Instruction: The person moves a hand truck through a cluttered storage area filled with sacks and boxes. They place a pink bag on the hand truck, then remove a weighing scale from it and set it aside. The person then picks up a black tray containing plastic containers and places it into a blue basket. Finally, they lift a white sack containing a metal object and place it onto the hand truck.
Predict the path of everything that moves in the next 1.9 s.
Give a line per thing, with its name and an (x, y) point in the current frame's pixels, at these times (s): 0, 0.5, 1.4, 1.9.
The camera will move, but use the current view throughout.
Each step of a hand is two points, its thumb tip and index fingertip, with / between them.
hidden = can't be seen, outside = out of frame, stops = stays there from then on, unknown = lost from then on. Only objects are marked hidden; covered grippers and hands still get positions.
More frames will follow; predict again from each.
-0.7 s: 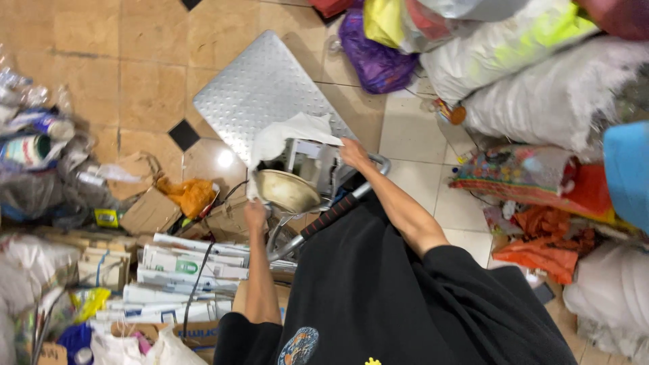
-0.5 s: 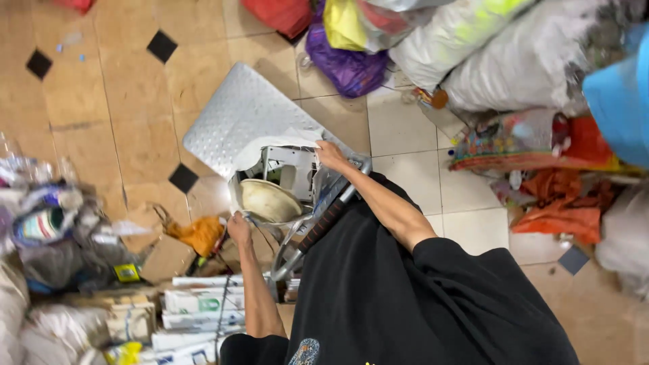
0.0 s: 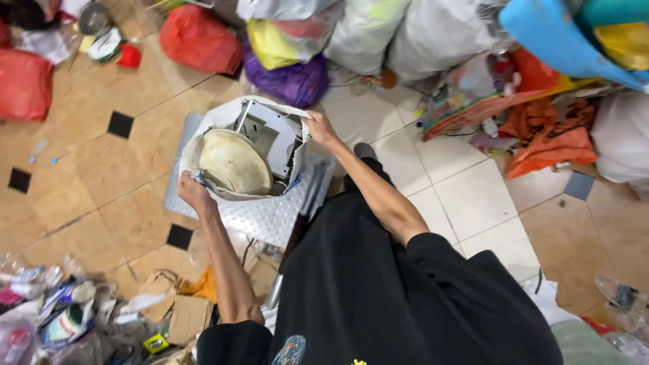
white sack of metal scrap: (246, 150) (281, 62) outside outside
left hand: (185, 170)/(197, 170) (226, 73)/(234, 81) (241, 5)/(249, 13) outside
right hand: (302, 116)/(301, 118) (336, 65)/(333, 65) outside outside

